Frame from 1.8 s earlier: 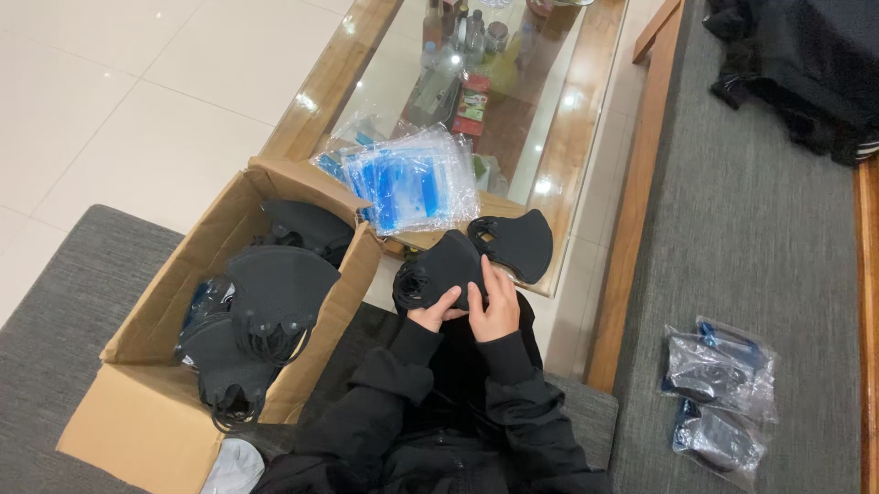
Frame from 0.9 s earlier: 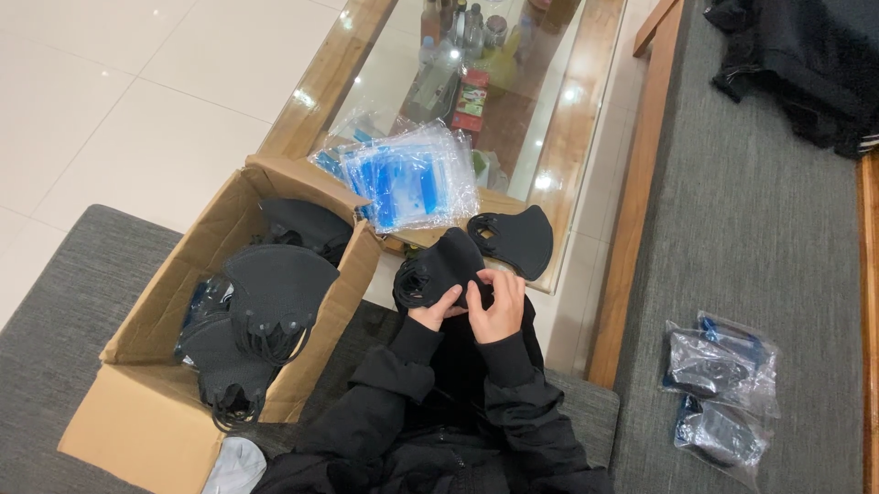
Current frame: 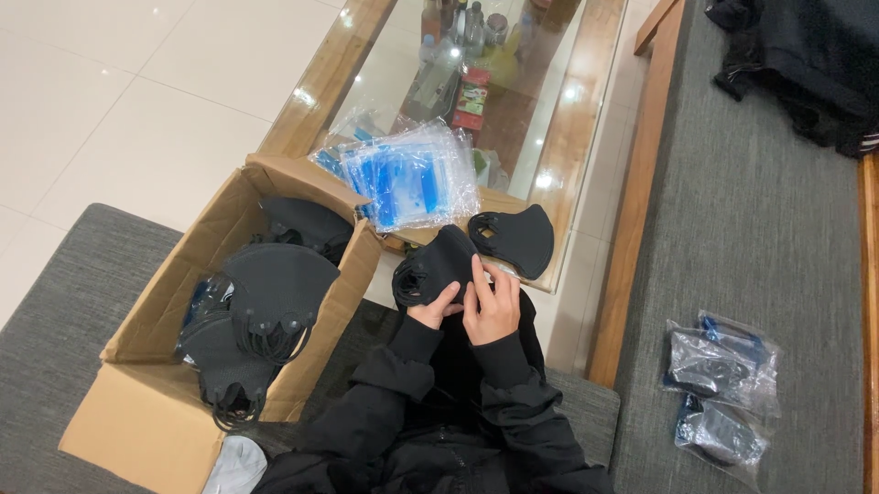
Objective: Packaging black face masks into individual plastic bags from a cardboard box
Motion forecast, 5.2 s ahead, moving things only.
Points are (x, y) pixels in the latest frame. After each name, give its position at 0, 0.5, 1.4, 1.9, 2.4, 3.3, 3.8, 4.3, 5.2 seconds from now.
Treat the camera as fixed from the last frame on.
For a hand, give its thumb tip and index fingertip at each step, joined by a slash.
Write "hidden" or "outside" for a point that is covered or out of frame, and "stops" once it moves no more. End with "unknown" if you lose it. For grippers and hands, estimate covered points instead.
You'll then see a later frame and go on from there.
black face mask: hidden hidden hidden hidden (454, 250) (516, 235) stops
left hand: (463, 271)/(452, 271) (466, 273)/(453, 275) (469, 285)/(446, 268) (464, 279)/(445, 265) (461, 268)/(458, 272) (453, 279)/(467, 295) (456, 283)/(460, 290) (460, 277)/(464, 285) (460, 277)/(449, 265)
right hand: (471, 282)/(473, 257) (476, 279)/(472, 259) (470, 283)/(473, 278) (467, 285)/(467, 279) (480, 270)/(477, 264) (534, 257)/(552, 244) (531, 255)/(547, 239) (539, 256)/(555, 241) (465, 279)/(483, 246)

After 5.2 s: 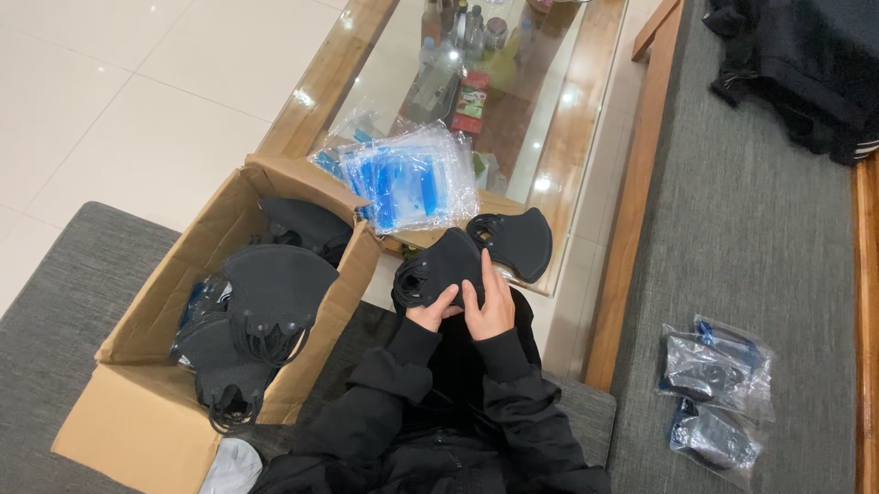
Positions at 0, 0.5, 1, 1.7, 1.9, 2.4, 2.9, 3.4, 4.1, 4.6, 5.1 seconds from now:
stack of black face masks: (438, 272) (438, 272) (435, 271) (437, 270) (426, 286) (436, 274) stops
black face mask: hidden hidden hidden (446, 261) (450, 261) (514, 239) stops
left hand: (460, 280)/(448, 268) (460, 284)/(444, 273) (459, 284)/(443, 271) (465, 283)/(451, 274) (457, 279)/(447, 277) (455, 277)/(461, 290) (461, 279)/(460, 282) (463, 284)/(442, 271) (460, 281)/(452, 274) (469, 284)/(453, 278) (464, 291)/(445, 274)
right hand: (465, 282)/(483, 249) (470, 282)/(479, 257) (465, 285)/(469, 279) (475, 280)/(475, 274) (473, 282)/(468, 278) (531, 260)/(537, 253) (531, 259)/(558, 245) (531, 257)/(549, 242) (539, 258)/(553, 244) (491, 273)/(491, 252) (474, 283)/(478, 261)

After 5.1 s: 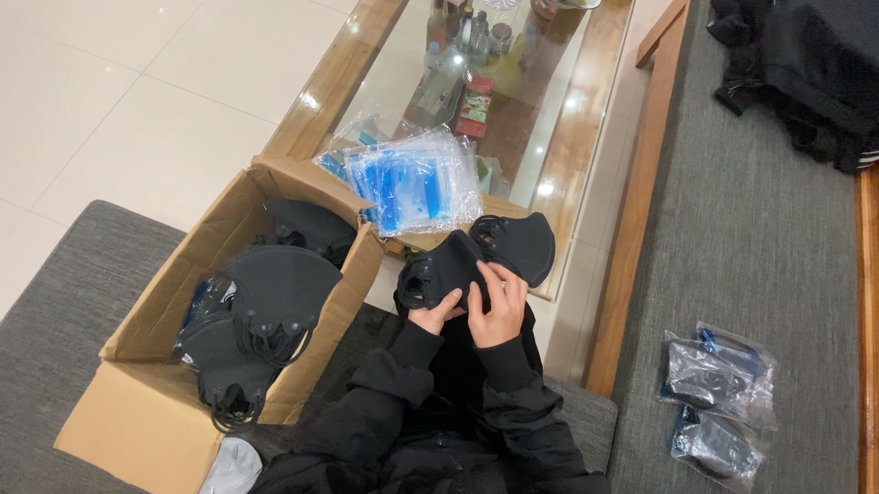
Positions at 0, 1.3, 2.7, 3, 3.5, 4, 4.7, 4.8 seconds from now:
black face mask: hidden hidden (454, 256) (518, 228) (515, 239) stops
left hand: (465, 291)/(446, 275) (465, 289)/(447, 272) (460, 288)/(450, 278) (456, 292)/(441, 293) (459, 289)/(442, 285) (459, 292)/(441, 284) (467, 283)/(447, 270) (467, 289)/(451, 274)
right hand: (475, 283)/(478, 262) (469, 290)/(467, 282) (479, 281)/(478, 274) (527, 254)/(538, 252) (540, 257)/(554, 247) (535, 256)/(551, 242) (472, 276)/(487, 254) (477, 279)/(489, 253)

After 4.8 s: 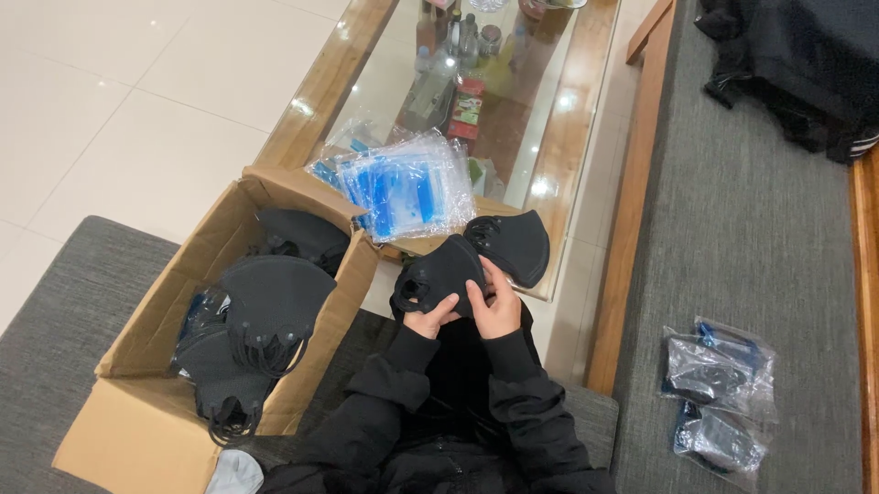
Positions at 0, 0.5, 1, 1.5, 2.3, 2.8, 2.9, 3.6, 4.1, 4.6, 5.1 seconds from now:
right hand: (470, 282)/(481, 256) (468, 286)/(477, 256) (465, 289)/(477, 260) (472, 286)/(483, 271) (461, 292)/(465, 264) (462, 291)/(463, 274) (465, 289)/(462, 269) (469, 287)/(464, 271) (466, 289)/(474, 265) (456, 294)/(463, 290) (461, 294)/(462, 286)

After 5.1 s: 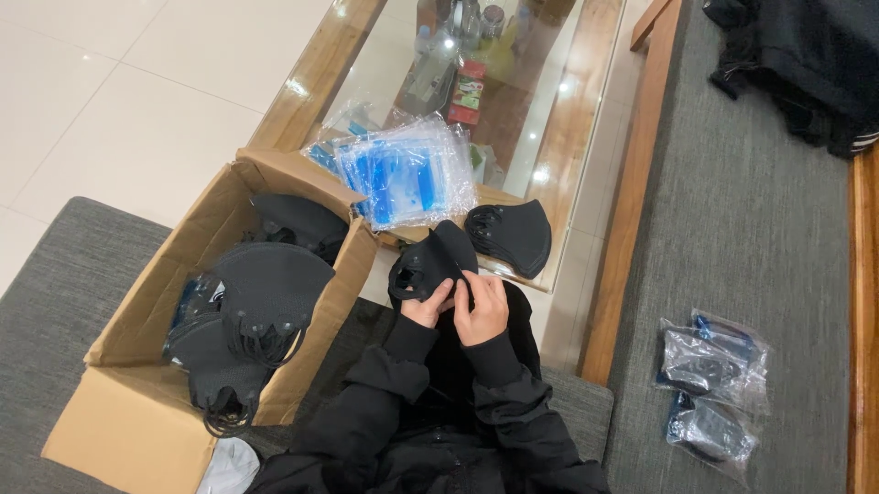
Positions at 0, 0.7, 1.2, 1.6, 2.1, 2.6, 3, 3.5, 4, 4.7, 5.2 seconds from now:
black face mask: hidden (451, 248) (455, 252) (512, 220) (511, 230) stops
left hand: (456, 274)/(444, 261) (458, 278)/(446, 265) (456, 279)/(447, 266) (445, 278)/(439, 271) (444, 278)/(440, 271) (445, 288)/(441, 281) (448, 283)/(445, 273) (467, 278)/(456, 262) (460, 279)/(456, 269) (456, 282)/(450, 269) (455, 274)/(448, 264)
right hand: (462, 282)/(462, 274) (461, 281)/(461, 274) (470, 273)/(473, 265) (517, 245)/(520, 247) (525, 247)/(543, 238) (525, 249)/(546, 236) (525, 247)/(545, 235) (471, 270)/(488, 242) (471, 276)/(484, 242) (466, 273)/(469, 270) (459, 284)/(460, 272)

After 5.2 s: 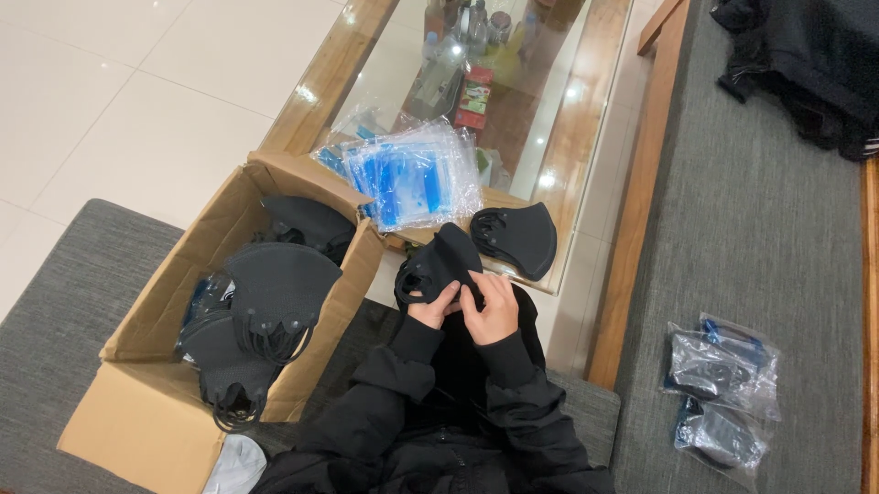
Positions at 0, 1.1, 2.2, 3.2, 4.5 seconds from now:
black face mask: hidden (452, 251) (517, 229) stops
right hand: (466, 287)/(467, 274) (471, 282)/(470, 278) (539, 247)/(551, 239) (536, 249)/(548, 233) (474, 273)/(484, 246)

